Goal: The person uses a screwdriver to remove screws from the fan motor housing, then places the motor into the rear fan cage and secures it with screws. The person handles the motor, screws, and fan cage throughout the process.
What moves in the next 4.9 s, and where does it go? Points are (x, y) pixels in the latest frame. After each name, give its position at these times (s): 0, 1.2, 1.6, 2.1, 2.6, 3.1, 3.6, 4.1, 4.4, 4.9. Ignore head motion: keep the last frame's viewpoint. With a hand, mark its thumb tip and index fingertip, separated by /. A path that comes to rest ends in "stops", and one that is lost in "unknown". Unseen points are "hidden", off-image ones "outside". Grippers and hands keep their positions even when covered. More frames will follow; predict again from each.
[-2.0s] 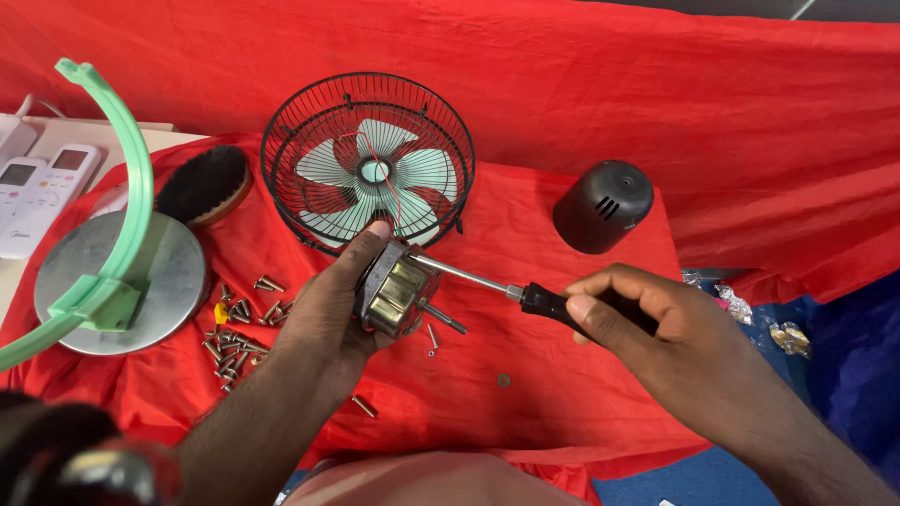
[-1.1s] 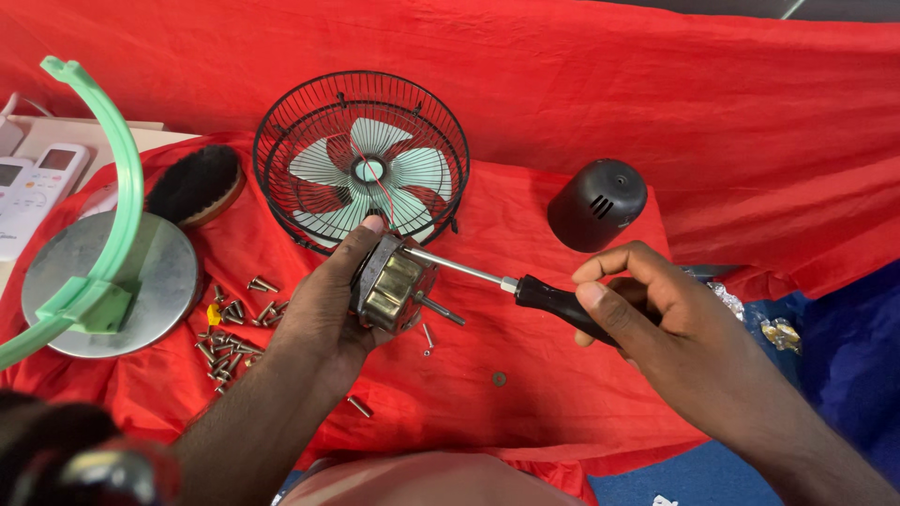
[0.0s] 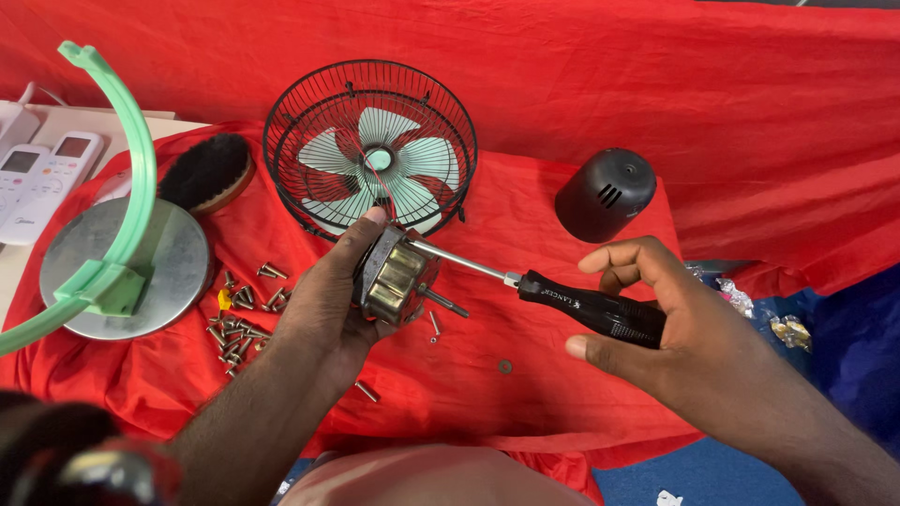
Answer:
right hand: (577, 337)/(587, 273) (587, 325)/(600, 289) (586, 306)/(593, 288) (575, 327)/(599, 282) (574, 332)/(587, 265) (582, 307)/(592, 266) (585, 284)/(588, 254) (582, 296)/(584, 263) (582, 302)/(583, 264) (587, 304)/(585, 259)

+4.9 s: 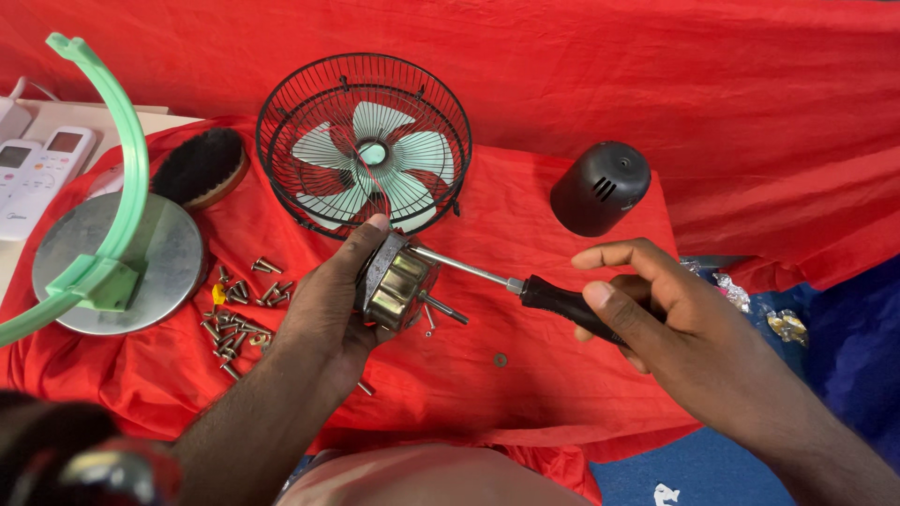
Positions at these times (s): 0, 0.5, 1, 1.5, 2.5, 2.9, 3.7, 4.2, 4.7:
right hand: (586, 302)/(584, 256) (572, 326)/(579, 253) (577, 344)/(585, 283) (571, 338)/(580, 308) (586, 308)/(596, 315) (588, 317)/(588, 304) (570, 324)/(575, 297) (585, 299)/(589, 304) (581, 307)/(580, 315)

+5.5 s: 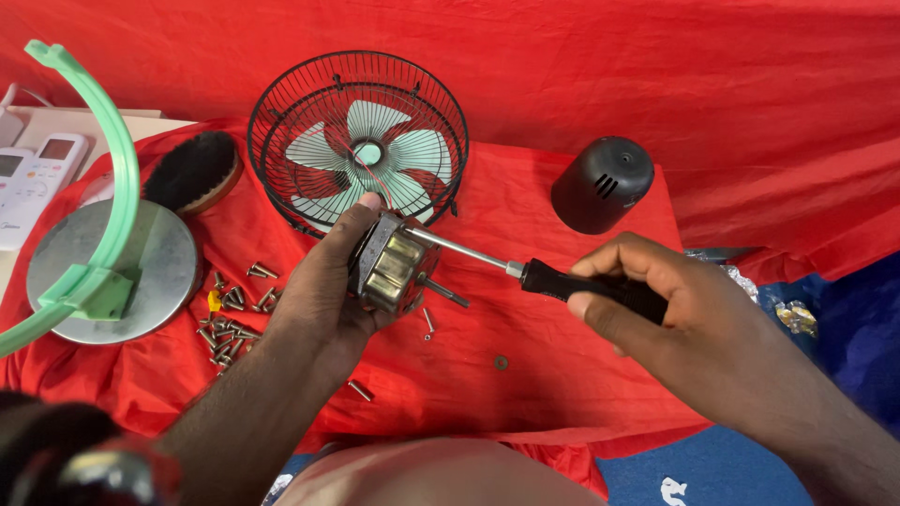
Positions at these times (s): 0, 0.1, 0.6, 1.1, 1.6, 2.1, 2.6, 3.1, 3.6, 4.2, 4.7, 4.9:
metal fan motor: (394, 264) (397, 261) (390, 256) (388, 255) (389, 257) (391, 259) (392, 261) (396, 267) (401, 276) (446, 298) (464, 267) (479, 257)
black-handled screwdriver: (540, 278) (544, 279) (534, 274) (532, 272) (531, 269) (522, 282) (525, 283) (521, 292) (563, 285) (496, 259) (543, 250) (553, 256)
left hand: (367, 201)/(391, 221) (370, 198)/(392, 217) (361, 194)/(383, 209) (359, 189)/(383, 210) (363, 192)/(383, 213) (369, 189)/(394, 223) (376, 187)/(400, 229) (379, 200)/(404, 241) (377, 216)/(401, 244) (434, 260)/(448, 276) (411, 252)/(428, 263) (410, 240)/(415, 253)
right hand: (574, 309)/(579, 287) (578, 293)/(582, 287) (563, 313)/(573, 275) (560, 315)/(558, 295) (551, 301)/(548, 266) (557, 293)/(543, 295) (536, 311)/(541, 286) (538, 321)/(527, 305) (558, 328)/(571, 329) (460, 307)/(487, 285) (510, 259)/(511, 265) (541, 253)/(525, 253)

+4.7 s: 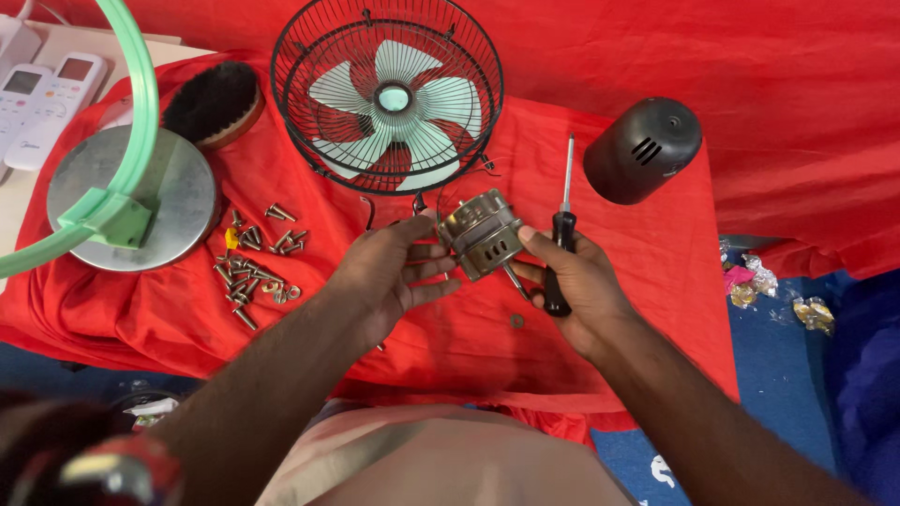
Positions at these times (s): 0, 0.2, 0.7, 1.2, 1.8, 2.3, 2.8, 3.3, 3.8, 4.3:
metal fan motor: (481, 235) (499, 225) (570, 180) (583, 186) (488, 281) (500, 259) (492, 252) (477, 257) stops
black-handled screwdriver: (564, 225) (574, 232) (577, 277) (574, 287) (546, 265) (549, 241) (545, 240) (526, 251) (541, 230) (547, 251)
long thin bolt: hidden hidden hidden hidden (412, 218) (412, 218) (412, 218) (402, 216) (392, 213) (363, 188)
left hand: (426, 215)/(442, 229) (426, 202)/(429, 217) (466, 106)/(487, 106) (520, 156)/(487, 122) (501, 243)/(449, 251) (475, 247)/(433, 226) (389, 215)/(386, 216) (410, 217)/(387, 224) (382, 225)/(374, 227) (355, 191)/(357, 201)
right hand: (528, 231)/(528, 238) (563, 227)/(545, 227) (598, 228)/(531, 215) (582, 229)/(523, 226) (526, 267)/(519, 276) (519, 262)/(524, 250) (510, 266)/(523, 246) (498, 283)/(509, 258) (526, 250)/(523, 238) (549, 271)/(559, 240)

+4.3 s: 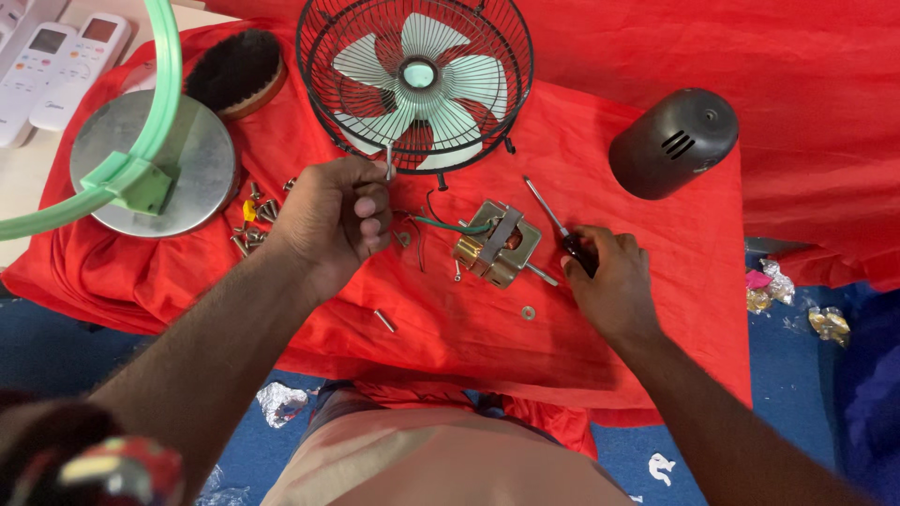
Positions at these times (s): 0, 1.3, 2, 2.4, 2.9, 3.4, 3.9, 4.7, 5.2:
long thin bolt: (390, 163) (473, 223) (513, 269) (519, 265) (499, 262) (505, 272) (498, 271) (498, 265) (495, 262)
left hand: (379, 166)/(382, 177) (475, 225)/(470, 245) (463, 272)/(441, 272) (440, 266)/(436, 272) (455, 245)/(458, 250) (465, 244)/(469, 254) stops
right hand: (567, 261)/(580, 230) (506, 229)/(485, 224) (519, 283)/(523, 275) (529, 277)/(531, 272) (522, 283)/(520, 276) (523, 288)/(517, 286) (514, 281)/(506, 279) (516, 280)/(507, 275) (511, 282)/(502, 272)

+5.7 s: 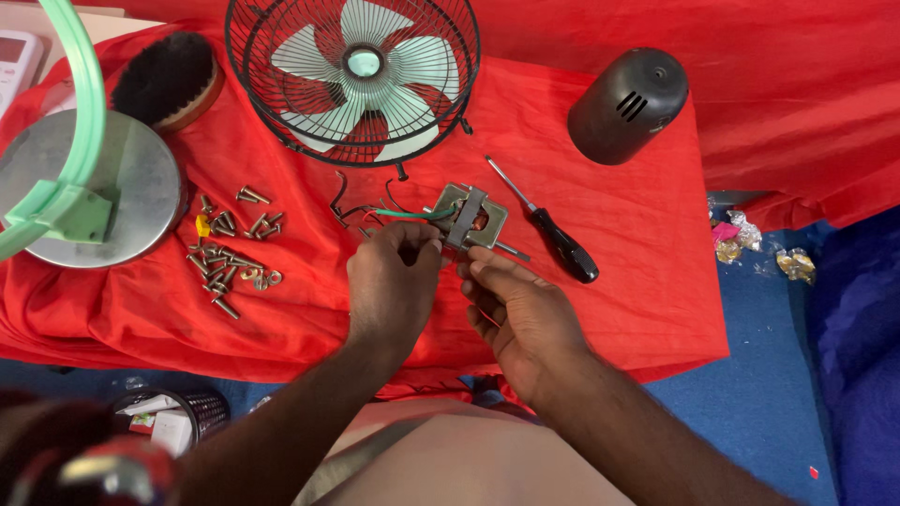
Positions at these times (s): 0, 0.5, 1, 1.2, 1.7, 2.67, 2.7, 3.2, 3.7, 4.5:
black-handled screwdriver: (540, 218) (539, 219) (552, 217) (588, 247) (575, 314) (570, 310) (570, 311) (571, 308) (568, 309) (577, 303)
right hand: (479, 268)/(468, 254) (557, 247)/(565, 233) (573, 251)/(586, 233) (600, 292)/(607, 280) (586, 336)/(598, 329) (580, 332)/(593, 326) (580, 332)/(593, 326) (579, 330)/(592, 324) (578, 330)/(590, 326) (593, 320)/(590, 318)

